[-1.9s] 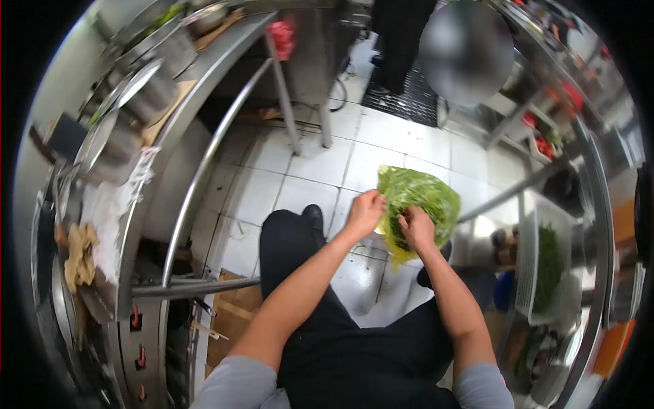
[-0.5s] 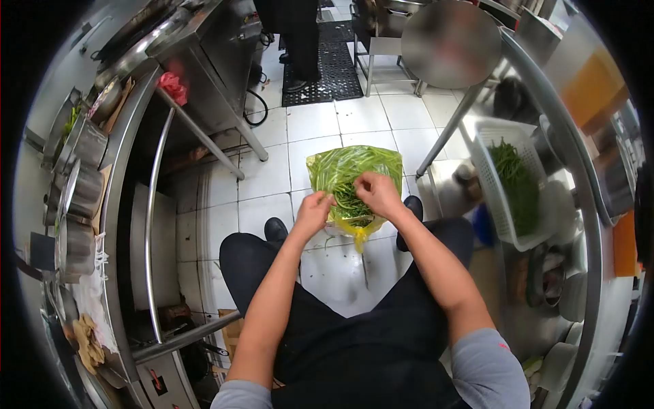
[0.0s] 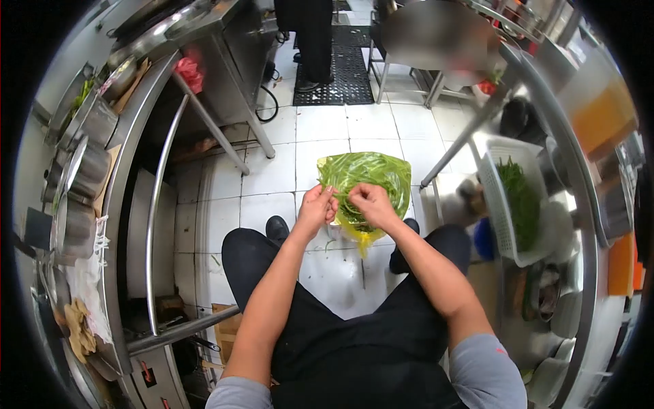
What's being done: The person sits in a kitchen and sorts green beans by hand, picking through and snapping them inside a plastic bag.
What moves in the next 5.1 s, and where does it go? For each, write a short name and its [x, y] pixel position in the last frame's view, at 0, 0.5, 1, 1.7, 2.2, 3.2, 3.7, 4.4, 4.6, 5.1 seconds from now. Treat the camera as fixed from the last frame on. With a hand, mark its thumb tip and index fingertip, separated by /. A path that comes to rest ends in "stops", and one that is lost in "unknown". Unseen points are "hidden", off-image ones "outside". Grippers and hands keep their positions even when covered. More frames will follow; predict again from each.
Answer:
small bunch of green beans: hidden hidden hidden hidden hidden hidden hidden [365, 199] [363, 203] [354, 206]
left hand: [331, 185]/[337, 193] [331, 192]/[332, 196] [342, 206]/[344, 193] [338, 192]/[343, 201] [349, 189]/[347, 199] [332, 187]/[330, 181] [333, 178]/[330, 178] [364, 204]/[361, 198] [356, 207]/[351, 206] [352, 214]/[346, 212]
right hand: [352, 196]/[353, 199] [364, 215]/[367, 213] [363, 206]/[368, 206] [361, 202]/[359, 198] [355, 205]/[358, 206] [364, 206]/[361, 194] [348, 190]/[344, 186] [380, 199]/[380, 195] [379, 206]/[377, 201] [367, 206]/[372, 207]

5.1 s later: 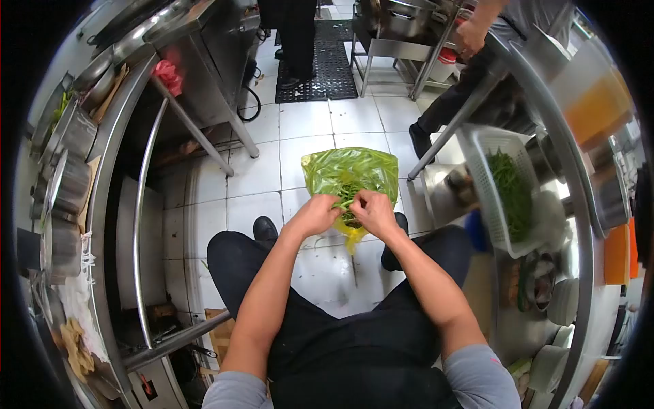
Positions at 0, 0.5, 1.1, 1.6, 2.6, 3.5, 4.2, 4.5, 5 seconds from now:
small bunch of green beans: [341, 204] [321, 193] hidden hidden [353, 202] hidden hidden [344, 196] [327, 195]
left hand: [340, 212]/[333, 210] [326, 196]/[323, 204] [326, 188]/[326, 194] [329, 198]/[326, 194] [344, 208]/[344, 201] [327, 184]/[325, 185] [318, 173]/[319, 181] [342, 201]/[342, 195] [333, 193]/[332, 203]
right hand: [354, 203]/[359, 204] [356, 190]/[358, 187] [344, 204]/[345, 203] [366, 181]/[366, 167] [365, 204]/[369, 202] [349, 203]/[349, 205] [349, 200]/[349, 198] [353, 193]/[353, 188] [358, 185]/[361, 187]

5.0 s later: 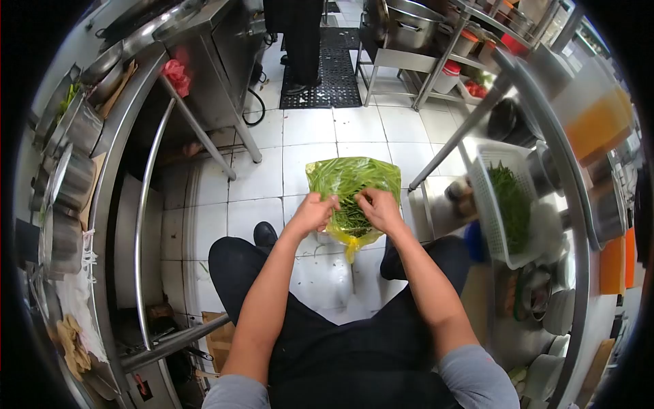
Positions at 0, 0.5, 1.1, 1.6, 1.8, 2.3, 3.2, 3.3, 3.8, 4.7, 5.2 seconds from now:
small bunch of green beans: [331, 203] [332, 207] [336, 209] hidden hidden hidden hidden [358, 211] [347, 207] hidden hidden
left hand: [337, 202]/[336, 212] [332, 191]/[334, 202] [337, 197]/[340, 208] [327, 192]/[328, 197] [338, 197]/[334, 196] [338, 207]/[335, 205] [347, 208]/[352, 191] [349, 214]/[356, 200] [352, 207]/[350, 212] [326, 185]/[325, 196] [329, 198]/[327, 201]
right hand: [362, 195]/[365, 196] [345, 214]/[342, 219] [343, 215]/[342, 221] [364, 203]/[365, 196] [375, 194]/[377, 190] [380, 190]/[383, 185] [375, 203]/[374, 200] [373, 210]/[373, 208] [360, 197]/[362, 197] [340, 221]/[338, 223] [353, 206]/[352, 202]

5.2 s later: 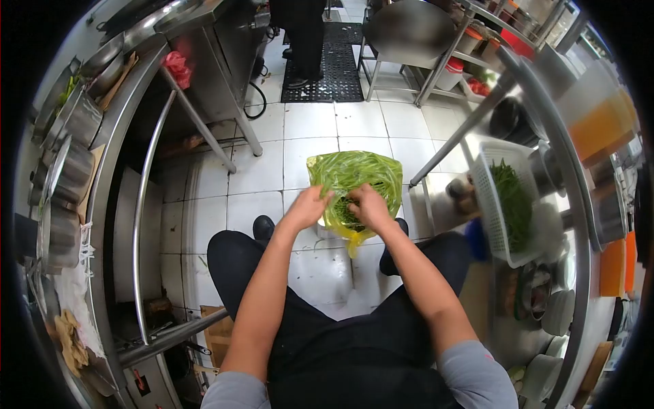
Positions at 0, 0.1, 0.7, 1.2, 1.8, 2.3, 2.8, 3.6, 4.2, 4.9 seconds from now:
small bunch of green beans: hidden hidden hidden [342, 203] hidden hidden [336, 215] [340, 208] [343, 201] [329, 199]
left hand: [330, 192]/[328, 196] [335, 210]/[334, 209] [334, 204]/[331, 198] [338, 208]/[338, 197] [338, 202]/[335, 197] [335, 185]/[333, 198] [331, 221]/[331, 215] [325, 201]/[322, 204] [339, 206]/[336, 202] [330, 184]/[331, 195]
right hand: [354, 201]/[354, 197] [346, 209]/[345, 204] [353, 207]/[353, 201] [359, 203]/[358, 201] [361, 193]/[361, 190] [349, 213]/[346, 211] [345, 220]/[340, 212] [344, 203]/[347, 203] [359, 199]/[361, 200] [348, 211]/[351, 212]

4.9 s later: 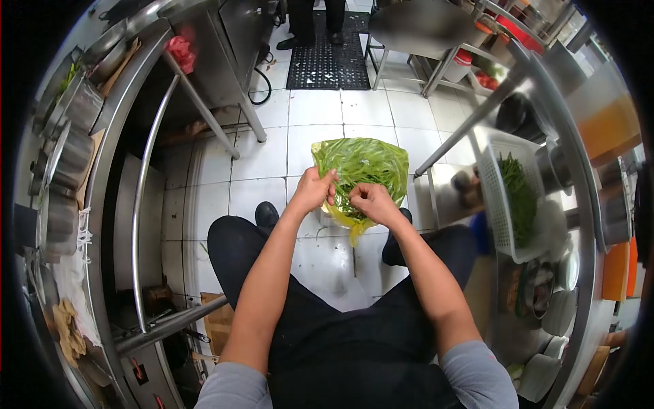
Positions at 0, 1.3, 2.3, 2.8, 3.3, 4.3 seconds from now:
yellow-green plastic bag of green beans: [361, 179] [361, 180] [361, 183] [364, 193] stops
small bunch of green beans: [333, 185] [348, 223] hidden hidden hidden hidden
left hand: [335, 171]/[336, 181] [348, 231]/[347, 223] [358, 226]/[349, 223] [358, 242]/[345, 245] [344, 235]/[340, 232] [340, 233]/[337, 227]
right hand: [353, 198]/[355, 200] [362, 223]/[354, 216] [388, 217]/[388, 215] [395, 236]/[391, 234] [372, 226]/[365, 221] [355, 219]/[343, 211]

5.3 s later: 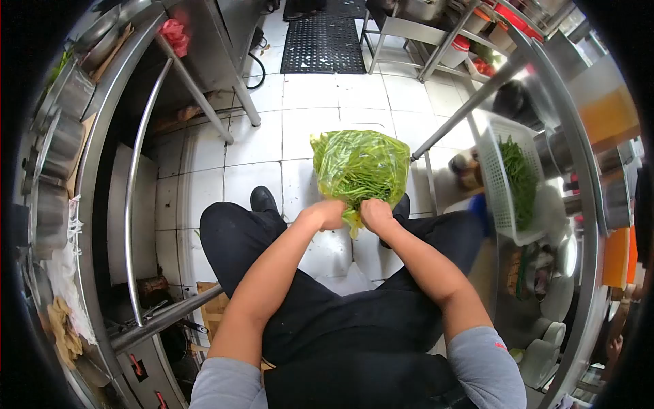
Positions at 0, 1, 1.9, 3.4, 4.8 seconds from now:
yellow-green plastic bag of green beans: [360, 172] [360, 172] [358, 159] [362, 154] [362, 154]
small bunch of green beans: hidden hidden hidden [360, 171] [334, 168]
left hand: [338, 223]/[336, 221] [333, 220]/[336, 218] [340, 198]/[340, 191] [366, 164]/[365, 168] [336, 148]/[342, 154]
right hand: [365, 211]/[366, 210] [371, 184]/[375, 184] [368, 145]/[370, 128] [368, 166]/[359, 171] [365, 169]/[367, 169]

